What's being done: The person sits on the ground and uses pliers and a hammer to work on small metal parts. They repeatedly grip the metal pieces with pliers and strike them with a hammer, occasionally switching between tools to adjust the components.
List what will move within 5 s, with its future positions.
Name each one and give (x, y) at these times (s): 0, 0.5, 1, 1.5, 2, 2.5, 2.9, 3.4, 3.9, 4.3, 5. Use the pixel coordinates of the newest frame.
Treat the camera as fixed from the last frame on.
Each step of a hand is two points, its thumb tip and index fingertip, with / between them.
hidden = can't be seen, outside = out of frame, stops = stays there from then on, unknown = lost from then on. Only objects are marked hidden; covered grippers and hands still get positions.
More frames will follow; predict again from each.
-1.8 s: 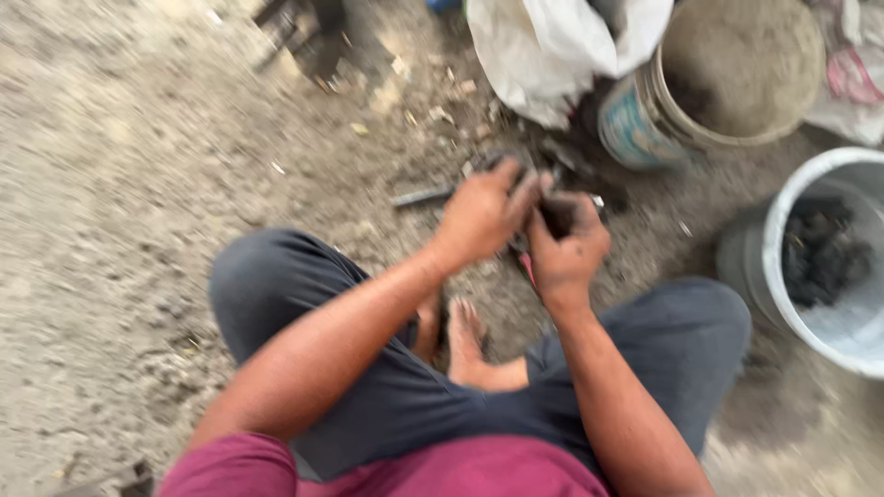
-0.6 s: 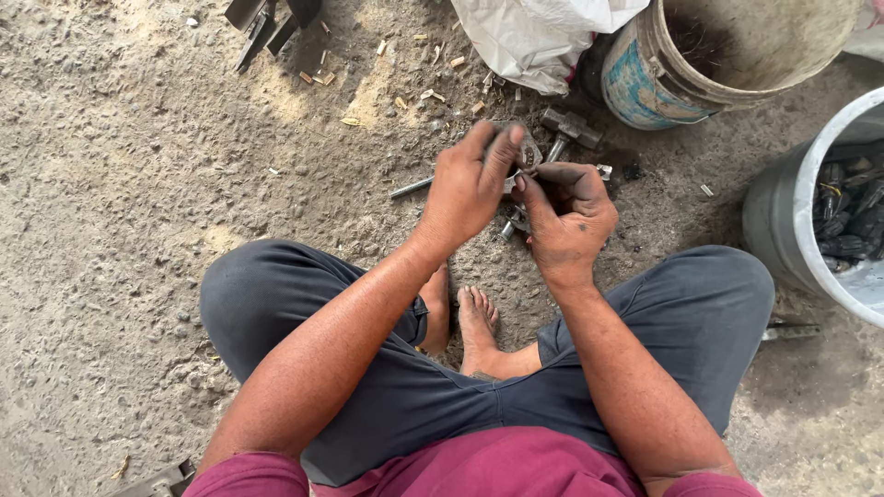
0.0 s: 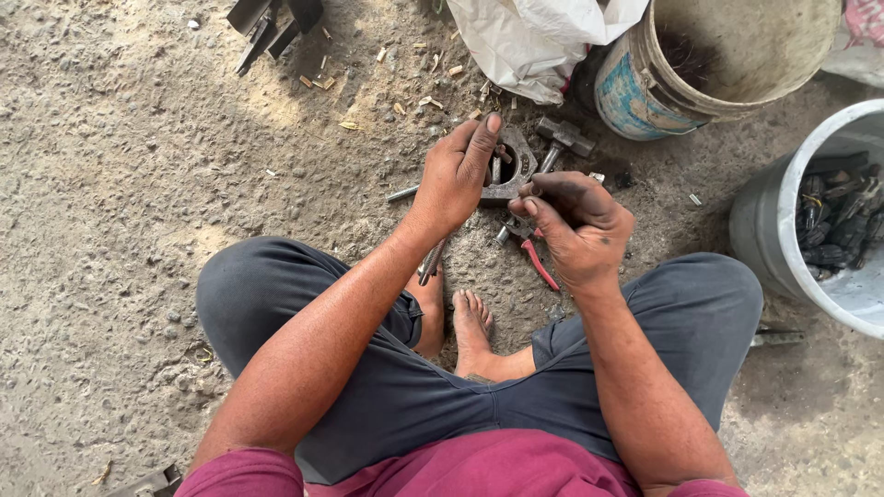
silver locking pliers: (460, 210) (464, 227) hidden hidden hidden hidden (543, 167) (555, 163) (552, 152) (557, 147) (546, 159)
small dark valve stem: (497, 157) (507, 165) (518, 173) (528, 181) hidden hidden hidden hidden hidden hidden hidden
left hand: (494, 122)/(490, 156) (510, 137)/(503, 170) (522, 150)/(504, 174) (529, 158)/(523, 163) (526, 157)/(519, 164) (526, 198)/(539, 165) (572, 176)/(587, 140) (590, 156)/(571, 153) (571, 168)/(560, 131) (582, 156)/(559, 141) (569, 167)/(556, 164)
right hand: (533, 200)/(537, 184) (583, 145)/(592, 122) (520, 182)/(528, 182) (545, 179)/(533, 179) (513, 195)/(527, 194) (530, 170)/(533, 161) (555, 182)/(552, 173) (580, 165)/(562, 179) (580, 166)/(558, 169) (573, 165)/(576, 162) (554, 175)/(549, 180)

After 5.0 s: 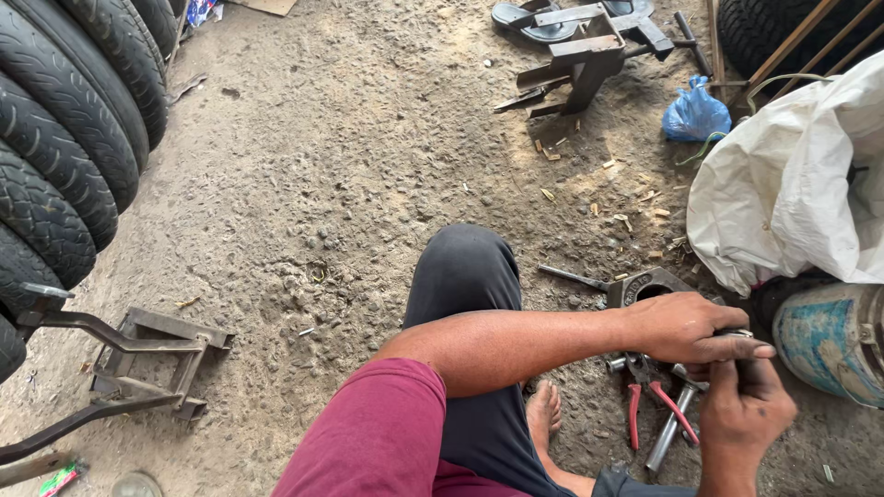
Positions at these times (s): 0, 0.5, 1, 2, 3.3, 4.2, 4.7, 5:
silver locking pliers: (729, 335) (718, 335) (718, 331) (708, 327) (636, 331) (697, 331) stops
small dark valve stem: hidden hidden hidden hidden (706, 319) (709, 337) (702, 346) hidden
left hand: (757, 355)/(728, 346) (748, 354)/(713, 339) (752, 349)/(708, 334) (743, 340)/(694, 335) (717, 290)/(695, 323) (724, 315)/(690, 324) (734, 325)/(700, 327) (721, 325)/(696, 327)
right hand: (726, 353)/(715, 354) (719, 351)/(715, 353) (721, 353)/(723, 352) (711, 349)/(721, 352) (744, 369)/(762, 356) (722, 344)/(675, 344) (704, 357)/(686, 350) (749, 351)/(684, 347)

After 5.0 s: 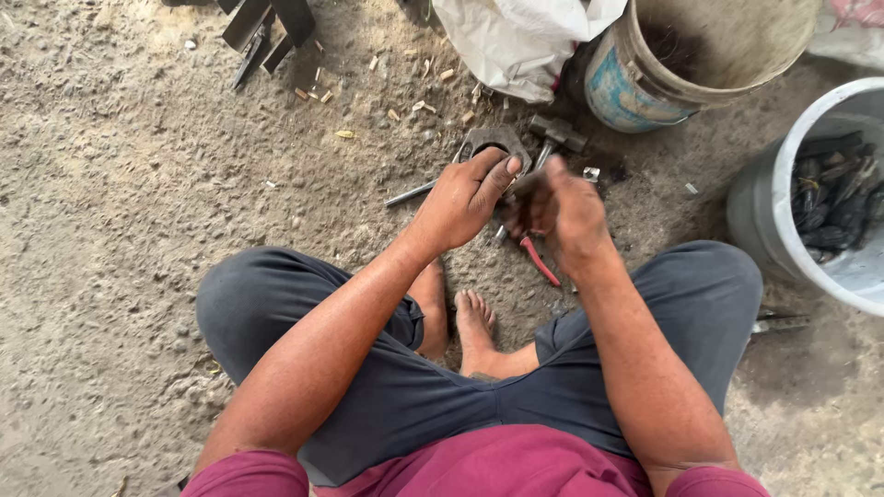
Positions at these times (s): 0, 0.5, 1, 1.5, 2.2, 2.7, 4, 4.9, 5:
silver locking pliers: (506, 186) hidden hidden hidden hidden hidden hidden (427, 225) (425, 224)
small dark valve stem: hidden hidden hidden hidden hidden hidden (505, 173) (471, 153) (472, 154)
left hand: (512, 166)/(503, 177) (508, 151)/(494, 166) (509, 157)/(493, 164) (507, 157)/(487, 168) (501, 152)/(486, 164) (495, 146)/(483, 160) (493, 148)/(480, 168) (456, 113)/(447, 144) (455, 114)/(448, 148)
right hand: (554, 164)/(511, 198) (527, 157)/(500, 182) (525, 157)/(494, 181) (518, 167)/(501, 190) (533, 150)/(506, 179) (526, 152)/(498, 180) (494, 181)/(491, 173) (593, 159)/(508, 155) (597, 160)/(512, 156)

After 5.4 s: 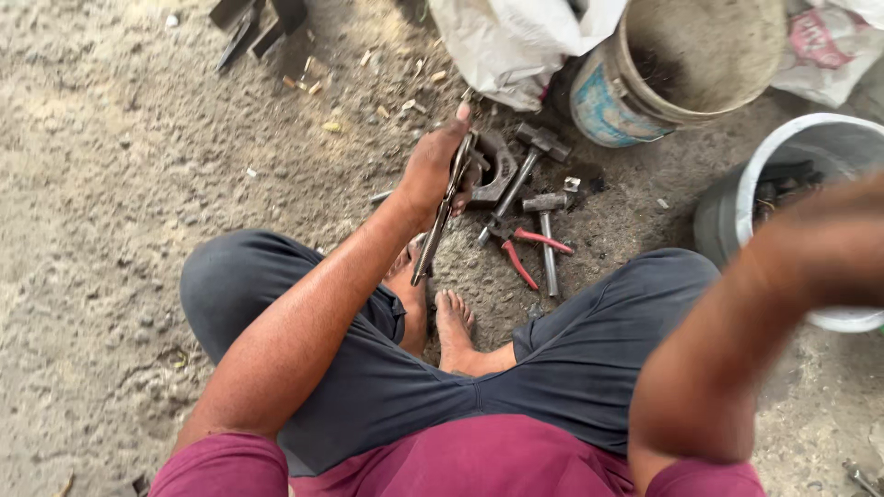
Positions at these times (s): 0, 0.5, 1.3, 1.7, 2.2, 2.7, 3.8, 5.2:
silver locking pliers: (450, 196) (462, 194) (472, 180) (479, 178) (483, 191) (496, 146) (489, 111) (373, 33)
small dark valve stem: (476, 139) (482, 123) (457, 112) (480, 112) (473, 107) hidden hidden hidden
left hand: (459, 109)/(482, 158) (466, 102)/(510, 132) (467, 121)/(478, 104) (485, 121)/(491, 106) (481, 120)/(487, 103) (709, 118)/(727, 32) (486, 145)/(495, 120) (406, 29)/(403, 56)
right hand: (765, 80)/(778, 47) (451, 267)/(439, 255) (489, 222)/(453, 247) (494, 215)/(460, 254) (474, 227)/(475, 248) (478, 222)/(480, 239) (550, 199)/(568, 202) (574, 186)/(586, 170)

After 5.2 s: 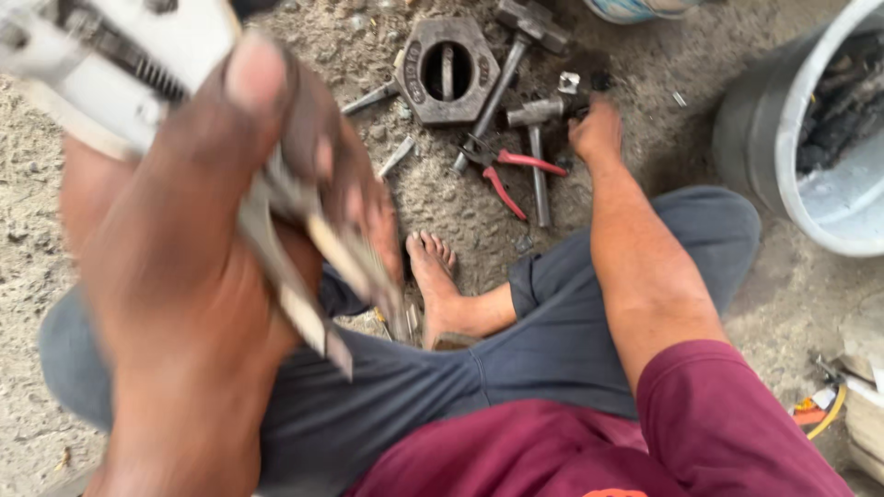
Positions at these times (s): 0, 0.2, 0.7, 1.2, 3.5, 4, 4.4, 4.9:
silver locking pliers: (166, 97) (190, 58) (268, 103) (435, 174) hidden (516, 241) (520, 266) (486, 242)
valve stem with black rubber base: (598, 83) (601, 86) (567, 84) (536, 139) hidden (459, 72) (434, 134) (442, 148)
left hand: (254, 78)/(271, 116) (300, 80)/(292, 61) (361, 115)/(367, 89) (493, 212)/(483, 196) (581, 174)/(597, 129) (458, 197)/(447, 165) (459, 241)/(447, 214) (482, 262)/(469, 250)
right hand: (572, 118)/(588, 96) (576, 123)/(583, 96) (560, 85)/(564, 70) (556, 212)/(557, 186) (519, 135)/(504, 127) (491, 291)/(471, 283) (500, 358)/(456, 288) (476, 321)/(452, 288)

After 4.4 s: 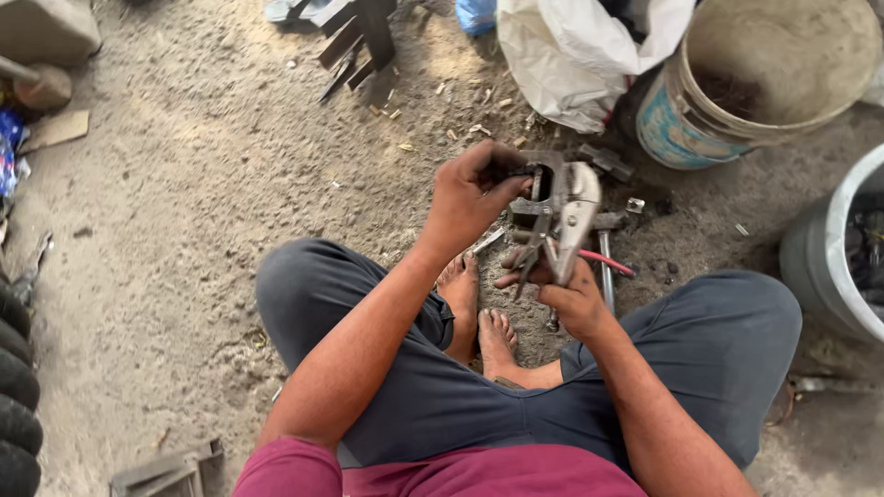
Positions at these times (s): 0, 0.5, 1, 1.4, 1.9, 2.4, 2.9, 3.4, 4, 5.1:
silver locking pliers: (564, 225) (544, 222) (540, 225) (543, 228) (551, 228) (550, 211) (472, 148) (492, 136) (522, 180) (523, 249)
red-handled pincers: (587, 258) (587, 258) (587, 258) (587, 258) (587, 258) (587, 258) (566, 283) (543, 269) (550, 261) (548, 233)
valve stem with black rubber base: (522, 171) (532, 176) (524, 180) (527, 182) (547, 184) (579, 183) hidden hidden hidden (542, 182)
left hand: (525, 182)/(520, 163) (536, 188)/(529, 174) (530, 189)/(525, 175) (533, 198)/(528, 184) (557, 230)/(551, 173) (565, 228)/(578, 211) (496, 151)/(494, 135) (506, 145)/(503, 126) (547, 196)/(534, 152) (532, 180)/(549, 216)
right hand: (543, 295)/(519, 239) (530, 280)/(517, 254) (523, 279)/(514, 257) (521, 274)/(521, 261) (515, 274)/(511, 271) (522, 309)/(533, 261) (552, 272)/(575, 256) (526, 272)/(535, 278) (540, 288)/(529, 280) (555, 274)/(552, 261)

